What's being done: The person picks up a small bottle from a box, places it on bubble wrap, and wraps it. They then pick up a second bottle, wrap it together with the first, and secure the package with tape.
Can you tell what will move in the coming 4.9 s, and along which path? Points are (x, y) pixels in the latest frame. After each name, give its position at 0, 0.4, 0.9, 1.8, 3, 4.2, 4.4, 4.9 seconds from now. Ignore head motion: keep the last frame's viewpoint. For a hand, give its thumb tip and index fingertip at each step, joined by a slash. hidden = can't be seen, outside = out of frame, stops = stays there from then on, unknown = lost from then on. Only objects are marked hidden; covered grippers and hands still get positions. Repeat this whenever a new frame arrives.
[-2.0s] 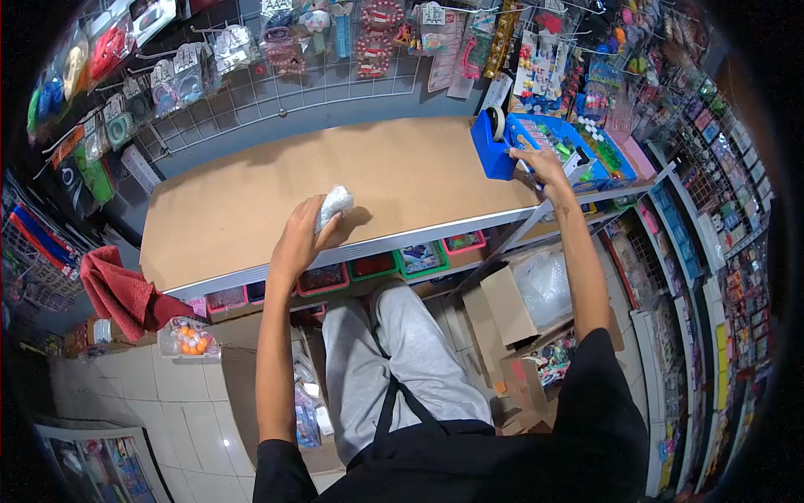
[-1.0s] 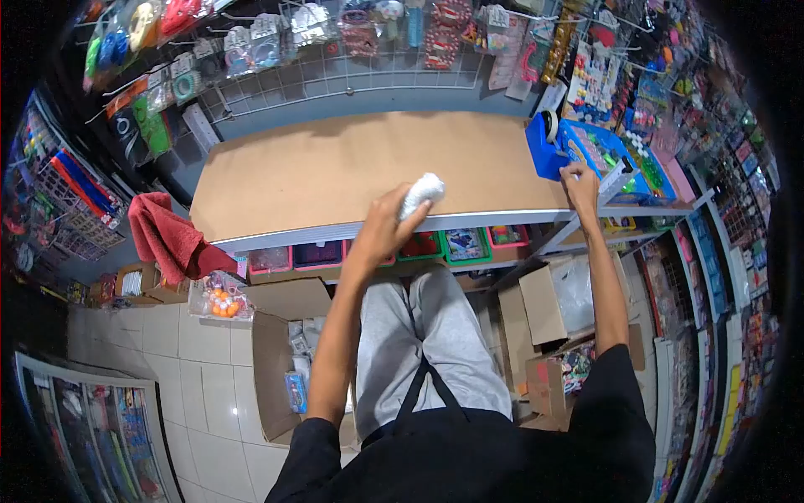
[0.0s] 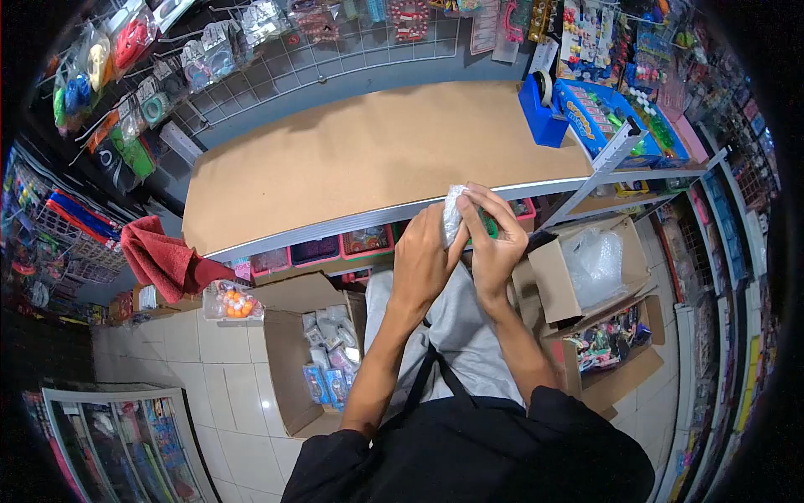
small bubble-wrapped package: (454, 213) (448, 223) (395, 288) (325, 373) hidden hidden hidden hidden
bubble wrap sheet: (595, 262) (595, 262) (595, 262) (595, 262) (595, 262) (605, 259) (605, 258) (637, 239)
left hand: (464, 224)/(447, 205) (455, 238)/(439, 218) (389, 283)/(409, 281) (319, 369)/(325, 369) (327, 318)/(325, 315) (429, 166)/(414, 155) (428, 168)/(414, 155) (465, 188)/(459, 165)
right hand: (462, 204)/(468, 193) (461, 210)/(482, 183) (404, 273)/(393, 249) (438, 308)/(436, 301) (503, 318)/(504, 313) (588, 253)/(596, 252) (624, 249)/(626, 252) (660, 249)/(649, 235)

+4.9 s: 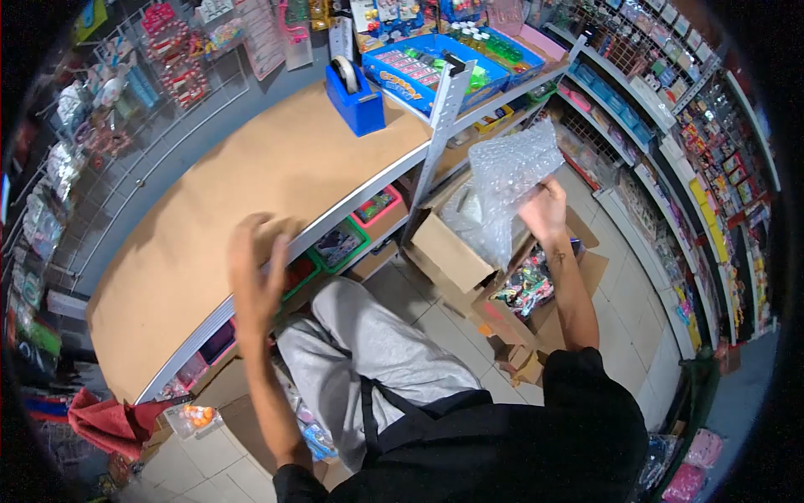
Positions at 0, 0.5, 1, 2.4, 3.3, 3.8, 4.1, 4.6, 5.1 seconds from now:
bubble wrap sheet: (513, 176) (254, 181) (236, 221) stops
left hand: (284, 239)/(268, 218) (225, 255)/(214, 238) (172, 244)/(145, 231) (255, 217)/(254, 189) stops
right hand: (543, 174)/(523, 165) (317, 153)/(297, 151) (287, 215)/(296, 186) (519, 298)/(531, 270) (499, 320)/(502, 316) (487, 315)/(494, 314) (500, 301)/(500, 308) (548, 280)/(537, 287) (541, 286)/(551, 284)

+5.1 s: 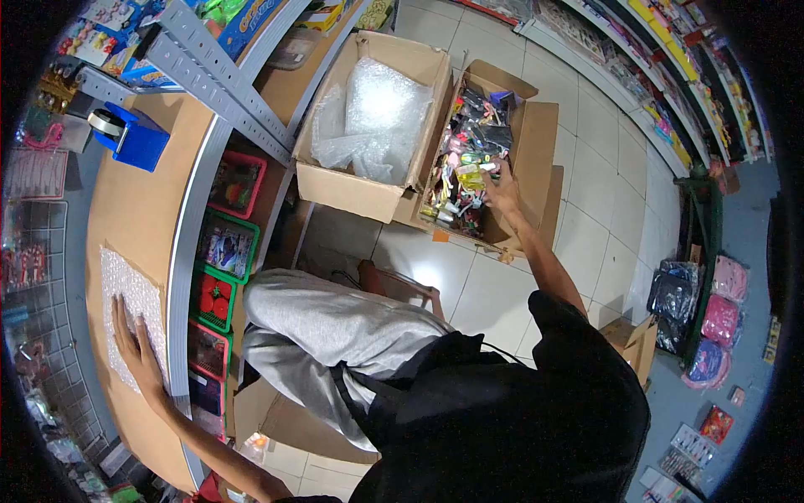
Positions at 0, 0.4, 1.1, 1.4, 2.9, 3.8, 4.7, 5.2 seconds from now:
bunch of small yellow bottles with white caps: (477, 167) (474, 183) (319, 183) (129, 373) (123, 348) stops
left hand: (135, 320)/(120, 298) (136, 320)/(120, 297) (116, 352)/(102, 336) (143, 394)/(120, 371) (143, 366)/(127, 365) (142, 367)/(119, 362) (143, 370)/(120, 361) (147, 388)/(134, 388)
right hand: (481, 170)/(494, 160) (479, 186)/(491, 178) (330, 171)/(331, 144) (113, 372)/(106, 358) (143, 349)/(114, 334) (110, 339)/(91, 309) (139, 349)/(113, 327) (138, 365)/(104, 337)

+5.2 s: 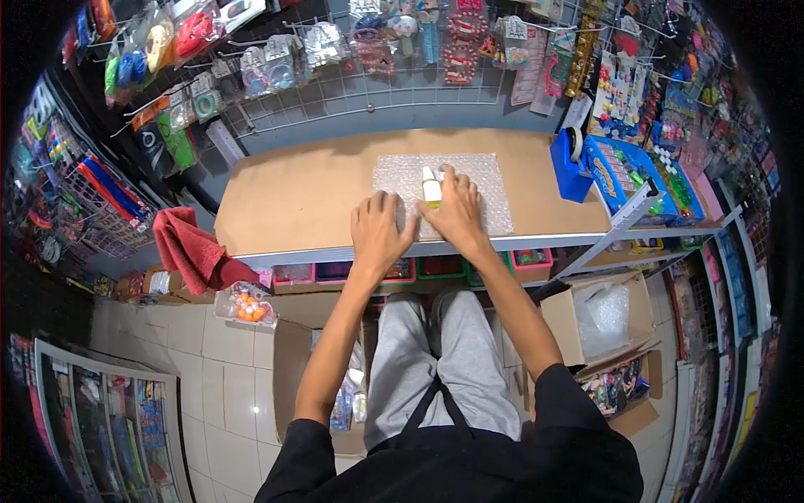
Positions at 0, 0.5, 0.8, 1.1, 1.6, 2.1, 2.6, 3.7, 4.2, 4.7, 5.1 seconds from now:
bubble wrap sheet: (442, 196) (444, 204) (446, 205) (443, 207) (443, 207) (443, 208) (442, 205) (415, 200) (411, 196) (433, 215) (437, 211)
bunch of small yellow bottles with white caps: (436, 187) (432, 198) (434, 200) (443, 200) (444, 200) (447, 202) (442, 202) (422, 199) (424, 202) (437, 196) (457, 201)
left hand: (411, 216)/(397, 198) (403, 219)/(402, 187) (412, 220)/(404, 183) (439, 222)/(422, 189) (441, 228)/(427, 191) (460, 219)/(458, 184) (445, 214)/(434, 179) (418, 215)/(413, 200) (413, 220)/(410, 198) (429, 208)/(438, 177) (435, 204)/(455, 189)
right hand: (423, 205)/(446, 168) (429, 213)/(448, 176) (429, 217)/(451, 181) (464, 217)/(475, 186) (464, 215)/(469, 199) (498, 200)/(514, 192) (470, 191)/(494, 160) (425, 215)/(438, 210) (426, 219)/(441, 196) (444, 204)/(462, 187) (448, 214)/(462, 186)

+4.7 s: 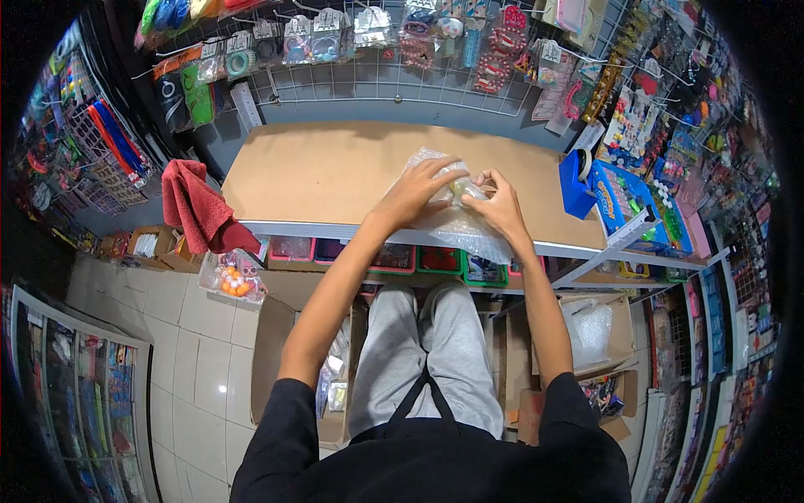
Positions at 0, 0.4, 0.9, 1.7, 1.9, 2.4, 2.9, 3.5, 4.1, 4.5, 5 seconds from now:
bubble wrap sheet: (450, 207) (453, 205) (449, 204) (446, 199) (450, 201) (455, 203) (456, 204) (470, 191) (466, 194) (465, 197) (455, 192)
bunch of small yellow bottles with white caps: (457, 190) (475, 197) (474, 200) (465, 196) (463, 194) (460, 189) (462, 189) hidden hidden hidden hidden
left hand: (449, 199)/(464, 172) (452, 198)/(474, 187) (455, 202)/(471, 190) (446, 199)/(454, 181) (441, 208)/(443, 182) (436, 218)/(446, 197) (423, 250)/(439, 232) (477, 171)/(477, 160) (475, 174)/(473, 169) (476, 178)/(476, 168) (464, 192)/(451, 186)
right hand: (462, 199)/(480, 185) (466, 209)/(482, 185) (466, 205)/(481, 193) (461, 214)/(478, 188) (463, 215)/(474, 184) (467, 229)/(470, 197) (474, 225)/(473, 209) (472, 224)/(482, 209) (468, 190)/(481, 174) (475, 185)/(479, 184) (476, 186)/(478, 188)

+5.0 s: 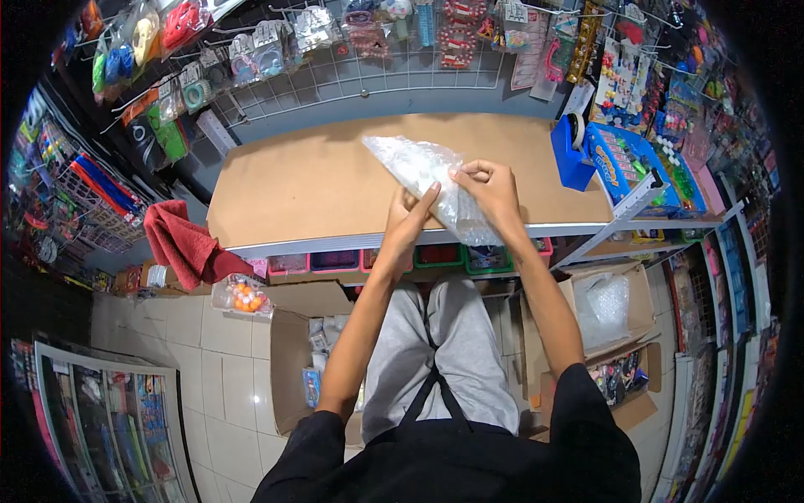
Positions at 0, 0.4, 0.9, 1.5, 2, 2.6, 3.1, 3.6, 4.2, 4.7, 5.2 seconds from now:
bubble wrap sheet: (433, 185) (426, 209) (419, 220) (403, 207) (408, 204) (416, 229) (410, 240) (407, 234) (397, 226) (408, 229) (407, 227)
left hand: (438, 186)/(426, 179) (434, 201)/(429, 189) (424, 203)/(428, 197) (417, 193)/(426, 193) (422, 194)/(432, 194) (410, 220)/(424, 208) (392, 234)/(431, 210) (406, 240)/(430, 220) (414, 239)/(406, 217) (424, 233)/(418, 213) (422, 234)/(418, 215)
right hand: (454, 175)/(458, 176) (445, 197)/(449, 195) (438, 266)/(450, 214) (427, 252)/(422, 242) (426, 253)/(430, 238) (431, 206)/(434, 205) (428, 204)/(429, 207) (433, 214)/(434, 213) (426, 229)/(427, 217) (439, 222)/(428, 214) (437, 223)/(431, 217)

